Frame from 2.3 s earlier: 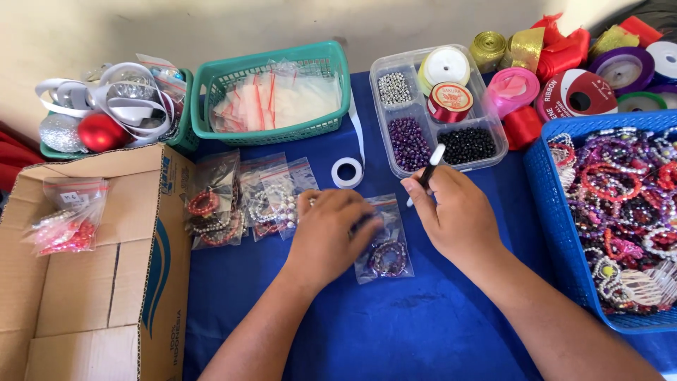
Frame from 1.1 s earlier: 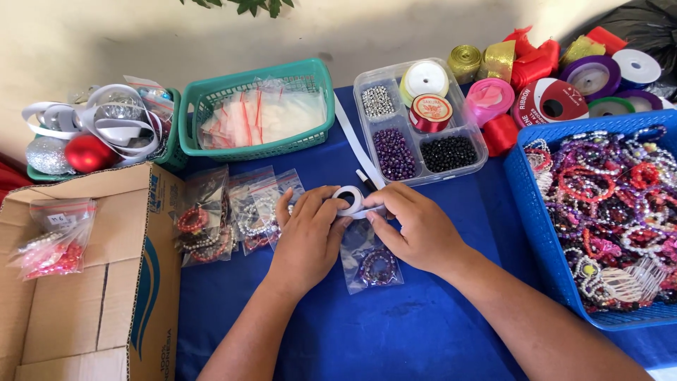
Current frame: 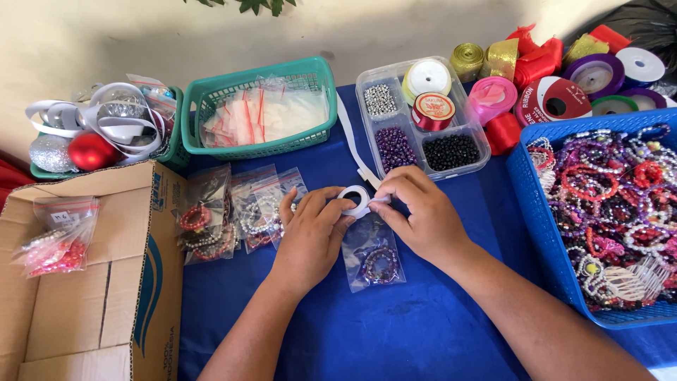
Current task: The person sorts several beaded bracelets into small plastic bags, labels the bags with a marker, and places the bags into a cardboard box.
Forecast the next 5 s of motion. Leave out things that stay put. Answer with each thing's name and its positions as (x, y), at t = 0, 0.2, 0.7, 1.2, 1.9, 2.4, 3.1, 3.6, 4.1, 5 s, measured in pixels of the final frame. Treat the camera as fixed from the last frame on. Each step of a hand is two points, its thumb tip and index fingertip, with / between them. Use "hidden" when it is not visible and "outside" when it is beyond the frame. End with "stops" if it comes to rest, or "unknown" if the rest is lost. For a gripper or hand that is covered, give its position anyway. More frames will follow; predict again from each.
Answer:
black marker with white ends: (374, 187) (388, 205) (385, 204) (392, 207) (385, 199) (385, 197) (360, 205) (403, 183) (434, 173) (398, 216)
white marker cap: hidden hidden hidden hidden hidden hidden hidden (367, 216) (341, 205) (348, 222)
roll of white labels: (353, 201) (353, 201) (350, 198) (339, 193) (326, 188) stops
small white label sticker: hidden hidden hidden (360, 212) (360, 228) stops
left hand: (348, 220)/(351, 207) (349, 219)/(351, 205) (351, 216)/(347, 203) (341, 211)/(335, 199) (354, 225)/(351, 214) (372, 260)/(369, 220) (336, 209)/(341, 188) (372, 228)/(361, 209) (345, 214)/(341, 219) (362, 248)/(344, 231)
right hand: (373, 207)/(380, 197) (372, 208)/(373, 197) (364, 212)/(368, 202) (367, 213)/(370, 207) (366, 225)/(377, 198) (397, 215)/(407, 208) (380, 219)/(376, 200) (379, 208)/(375, 201) (400, 193)/(397, 193) (367, 230)/(370, 227)

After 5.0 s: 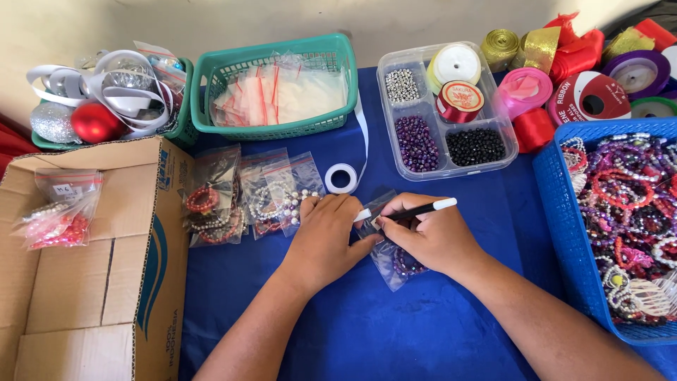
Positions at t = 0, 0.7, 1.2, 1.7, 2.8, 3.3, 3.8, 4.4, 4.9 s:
black marker with white ends: (416, 212) (421, 210) (426, 208) (427, 206) (423, 206) (461, 188) (441, 195) (416, 193) (429, 150)
white marker cap: (363, 215) (363, 215) (366, 215) (369, 215) (367, 213) (362, 197) (373, 203) (366, 199) (419, 120)
left hand: (375, 243)/(359, 225) (376, 242)/(359, 224) (380, 232)/(363, 224) (384, 241)/(370, 224) (385, 241)/(370, 223) (358, 205)/(361, 202) (373, 212)/(372, 202) (368, 209)/(367, 193) (377, 229)/(351, 199)
right hand: (382, 225)/(384, 222) (385, 222)/(389, 223) (390, 218)/(394, 220) (390, 216)/(393, 218) (388, 219)/(393, 219) (406, 193)/(411, 193) (409, 192)/(408, 196) (425, 185)/(420, 181) (425, 174)/(437, 149)

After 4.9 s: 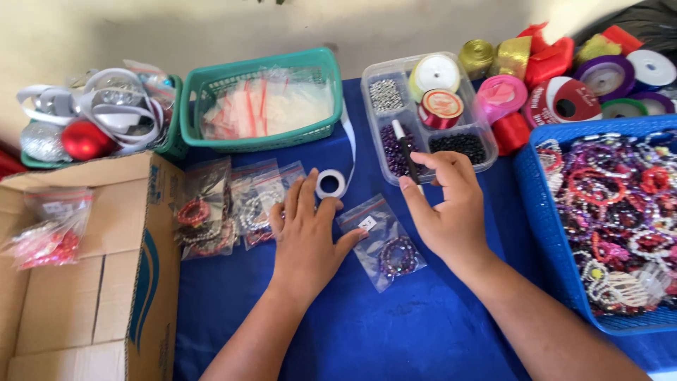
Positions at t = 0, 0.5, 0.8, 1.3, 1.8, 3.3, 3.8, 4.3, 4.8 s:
bag with purple bracelets: (383, 243) (374, 249) (372, 253) (350, 238) (264, 249) (48, 213) (39, 223) stops
bag with white bead bracelet: (284, 193) (284, 193) (284, 193) (284, 193) (284, 193) (284, 193) (284, 193) (301, 243) (336, 255)
small white label sticker: (367, 223) (362, 227) (356, 224) (344, 220) hidden hidden hidden hidden hidden
left hand: (363, 235)/(337, 207) (357, 236)/(342, 224) (352, 235)/(342, 225) (346, 226)/(325, 187) (258, 247)/(227, 228) (37, 189)/(50, 178) (260, 163)/(258, 148) (280, 203)/(281, 197) (324, 236)/(320, 224)
right hand: (405, 180)/(414, 156) (371, 234)/(380, 212) (375, 239)/(387, 230) (356, 250)/(358, 231) (307, 248)/(308, 229) (140, 189)/(128, 179) (279, 248)/(279, 208) (304, 278)/(323, 261) (350, 215)/(349, 199)

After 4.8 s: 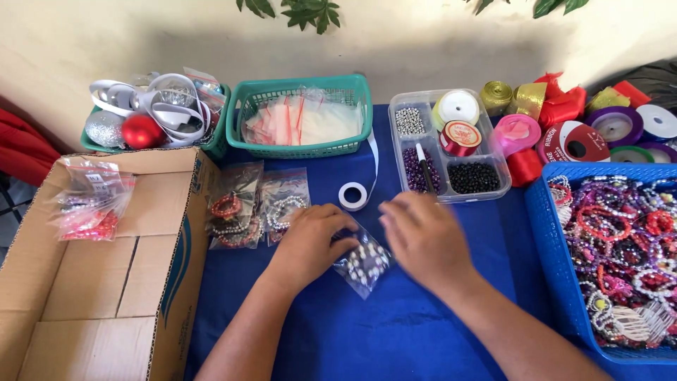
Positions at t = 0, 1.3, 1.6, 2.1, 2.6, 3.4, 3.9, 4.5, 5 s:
left hand: (353, 241)/(351, 229) (352, 227)/(347, 207) (351, 217)/(350, 205) (363, 216)/(349, 205) (363, 213)/(359, 190) (360, 219)/(362, 207) (357, 216)/(358, 207) (351, 211)/(356, 205) (343, 215)/(348, 208)
right hand: (383, 223)/(384, 208) (377, 216)/(372, 196) (376, 216)/(368, 189) (381, 210)/(373, 180) (381, 211)/(374, 182) (372, 214)/(370, 202) (376, 212)/(371, 206) (378, 213)/(372, 207) (381, 209)/(374, 202)

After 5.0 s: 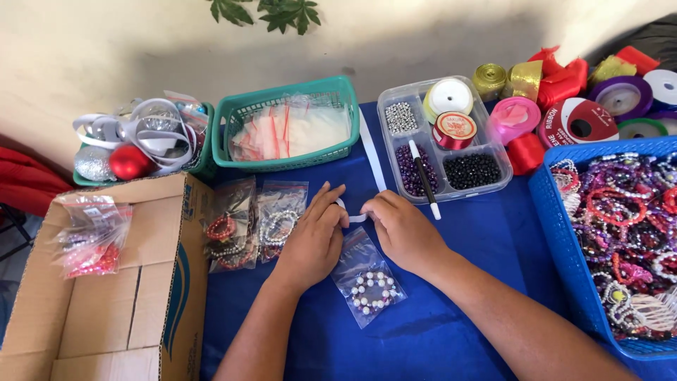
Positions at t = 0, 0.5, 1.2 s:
left hand: (336, 228)/(340, 221) (349, 236)/(348, 223) (350, 233)/(351, 209)

